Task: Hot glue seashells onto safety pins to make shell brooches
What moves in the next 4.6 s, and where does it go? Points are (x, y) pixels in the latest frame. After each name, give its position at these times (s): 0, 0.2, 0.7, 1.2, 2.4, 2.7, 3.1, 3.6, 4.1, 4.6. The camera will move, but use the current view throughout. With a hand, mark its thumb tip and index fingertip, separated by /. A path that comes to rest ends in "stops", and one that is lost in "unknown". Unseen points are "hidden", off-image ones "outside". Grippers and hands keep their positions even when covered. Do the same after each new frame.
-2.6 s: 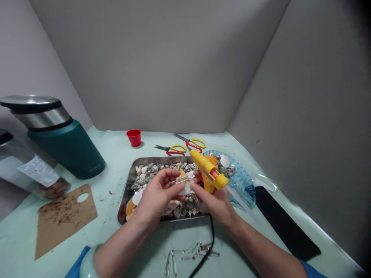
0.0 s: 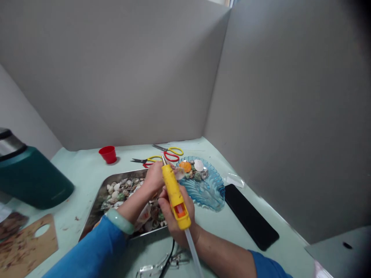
yellow hot glue gun: (175, 196) (175, 196) (172, 196) (169, 196) (172, 193) (170, 193) (169, 197) (171, 195) (177, 190) (179, 187)
red-striped scallop shell with pin: (179, 174) (186, 174) (188, 184) (191, 185) (190, 185) (191, 185) (191, 178) (196, 181) stops
left hand: (176, 172)/(174, 172) (183, 171)/(184, 171) (181, 166)/(187, 169) (188, 181)/(189, 182) (186, 182)/(188, 181) (185, 182)/(188, 180) (187, 172)/(189, 169) (181, 167)/(184, 165) (140, 175)/(139, 182) (136, 201)/(135, 204)

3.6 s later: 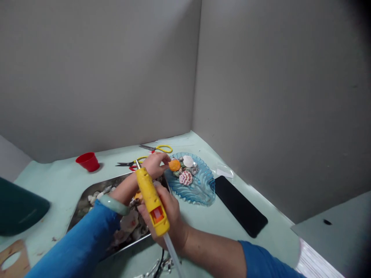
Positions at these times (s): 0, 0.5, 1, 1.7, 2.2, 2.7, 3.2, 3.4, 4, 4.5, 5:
yellow hot glue gun: (152, 201) (158, 194) (161, 190) (158, 191) (158, 185) (153, 187) (158, 184) (160, 183) (158, 184) stops
white scallop shell with orange marking: hidden (127, 223) (127, 223) (127, 205) (133, 202) (142, 214) (128, 226) stops
white scallop shell with red spot: hidden (87, 233) (87, 233) (87, 233) (87, 233) (87, 233) (87, 233) (87, 233) (87, 233) (91, 223) (103, 213)
left hand: (167, 166)/(170, 164) (119, 182)/(120, 190) (117, 212)/(118, 215) (120, 206)/(122, 199) (125, 207)/(126, 196) (135, 204)/(131, 214) (123, 213)/(124, 224) (115, 208)/(119, 212) (82, 228)/(92, 223) (88, 217)/(95, 218) (98, 211)/(107, 207)
right hand: (143, 213)/(146, 194) (142, 206)/(144, 196) (140, 203)/(148, 191) (136, 204)/(145, 193) (139, 198)/(147, 189) (136, 201)/(143, 198) (139, 198)/(147, 190) (141, 198)/(149, 187) (138, 200)/(148, 189) stops

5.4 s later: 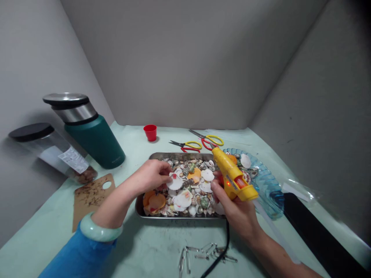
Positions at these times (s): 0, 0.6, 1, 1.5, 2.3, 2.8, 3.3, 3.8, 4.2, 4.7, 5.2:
yellow hot glue gun: (233, 175) (222, 176) (224, 174) (227, 173) (225, 174) (222, 176) (229, 175) (222, 175) stops
white scallop shell with orange marking: (184, 198) (184, 198) (184, 198) (184, 198) (184, 187) (199, 192) (197, 192) (196, 192) (197, 192) (200, 187) (200, 188)
white scallop shell with red spot: (175, 181) (201, 196) (198, 193) (197, 191) stops
left hand: (173, 181)/(172, 179) (201, 187)/(197, 194) (195, 190)/(192, 193) (176, 184)/(176, 186) (189, 183)/(184, 186) (206, 190)/(200, 189) (200, 192)/(195, 200) (199, 183)/(196, 194) (202, 182)/(206, 185) (203, 178)/(200, 188) (204, 185)/(200, 186)
right hand: (211, 182)/(214, 175) (209, 187)/(208, 185) (210, 183)/(210, 177) (210, 182)/(211, 177) (209, 184)/(210, 178) (208, 187)/(207, 185) (212, 183)/(212, 179) (208, 187)/(208, 184) (208, 186)/(209, 186) (211, 184)/(212, 178) (209, 184)/(211, 183)

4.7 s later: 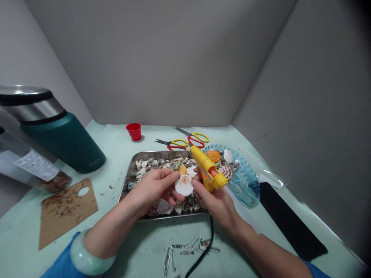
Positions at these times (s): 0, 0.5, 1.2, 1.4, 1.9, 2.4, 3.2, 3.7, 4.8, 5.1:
yellow hot glue gun: (208, 168) (205, 170) (192, 179) stops
white scallop shell with orange marking: (184, 185) (184, 185) (162, 166) (162, 165) (164, 165) (164, 166) (163, 165) (164, 165) (164, 166) (165, 168)
left hand: (186, 175)/(184, 185) (187, 182)/(184, 184) (167, 166)/(160, 164) (168, 166)/(161, 164) (170, 166)/(163, 164) (169, 167)/(163, 165) (163, 166)/(162, 167) (164, 166)/(163, 166) (169, 164)/(164, 163) (171, 166)/(166, 165)
right hand: (194, 180)/(196, 175) (192, 181)/(194, 179) (185, 195)/(186, 200) (185, 196)/(184, 195) (185, 195)/(187, 203) (185, 195)/(185, 193) (184, 193)/(187, 193) (185, 193)/(188, 196) stops

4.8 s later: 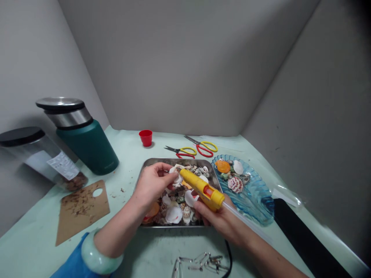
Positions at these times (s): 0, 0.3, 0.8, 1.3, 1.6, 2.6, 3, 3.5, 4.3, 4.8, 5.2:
right hand: (194, 203)/(198, 210) (196, 202)/(197, 208) (196, 202)/(197, 208) (196, 200)/(197, 204) stops

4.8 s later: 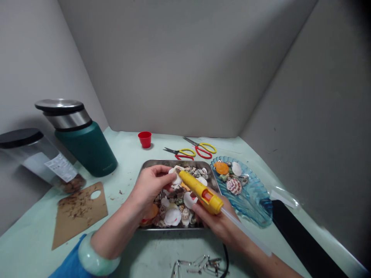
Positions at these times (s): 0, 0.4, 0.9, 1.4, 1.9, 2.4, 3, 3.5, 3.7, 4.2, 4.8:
yellow hot glue gun: (201, 192) (203, 191) (200, 193) (205, 190) (225, 179) (223, 181) (220, 181) (220, 180) (219, 180) (217, 182) (224, 182)
white scallop shell with orange marking: (174, 175) (176, 178) (175, 176) (176, 173) (195, 191) (194, 196) stops
left hand: (181, 174)/(176, 173) (181, 176)/(177, 175) (180, 174)/(177, 173) (179, 174)/(176, 173) (196, 195)/(189, 190) (150, 192)/(155, 194) (165, 182)/(169, 185) (187, 193)/(189, 194) (188, 191)/(186, 193) (197, 189)/(188, 184) (195, 194)/(196, 191)
right hand: (193, 205)/(195, 204) (194, 204)/(197, 205) (194, 206)/(197, 205) (195, 202)/(196, 200) (205, 189)/(206, 182) (203, 190)/(206, 182) (202, 191)/(202, 185) (202, 189)/(201, 185) (201, 190)/(201, 184) (199, 194)/(198, 190) (205, 191)/(204, 187)

